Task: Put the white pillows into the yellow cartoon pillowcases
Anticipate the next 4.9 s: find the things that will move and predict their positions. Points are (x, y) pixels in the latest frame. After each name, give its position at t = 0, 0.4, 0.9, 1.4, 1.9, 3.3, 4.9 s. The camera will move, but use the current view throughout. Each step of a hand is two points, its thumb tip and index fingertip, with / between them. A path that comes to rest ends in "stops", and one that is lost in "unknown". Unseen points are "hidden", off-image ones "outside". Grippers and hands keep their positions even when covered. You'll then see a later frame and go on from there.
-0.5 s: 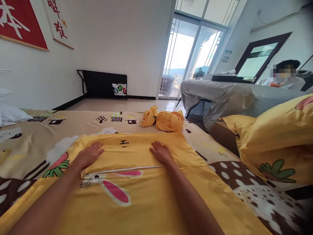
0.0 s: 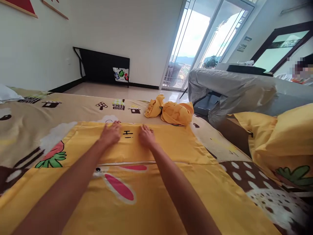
left hand: (117, 131)/(120, 124) (98, 130)/(96, 124) (131, 132)/(132, 126) (97, 133)/(96, 128) (137, 141)/(137, 134) unknown
right hand: (144, 134)/(143, 127) (172, 134)/(174, 129) (139, 136)/(138, 129) (181, 137)/(181, 132) (140, 141)/(139, 134) (192, 147)/(189, 141) (151, 180)/(146, 164)

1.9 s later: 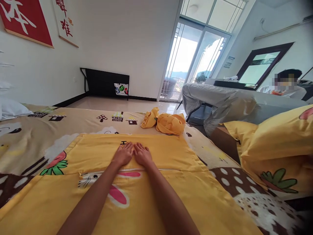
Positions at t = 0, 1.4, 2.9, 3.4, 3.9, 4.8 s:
yellow cartoon rabbit pillowcase: (130, 188) (125, 187) (127, 191) (124, 191) (123, 197) (127, 187)
right hand: (135, 149)/(135, 144) (184, 155)/(182, 149) (144, 185)/(140, 171) (205, 196)/(199, 182) (164, 193)/(160, 189) (136, 193)/(133, 192)

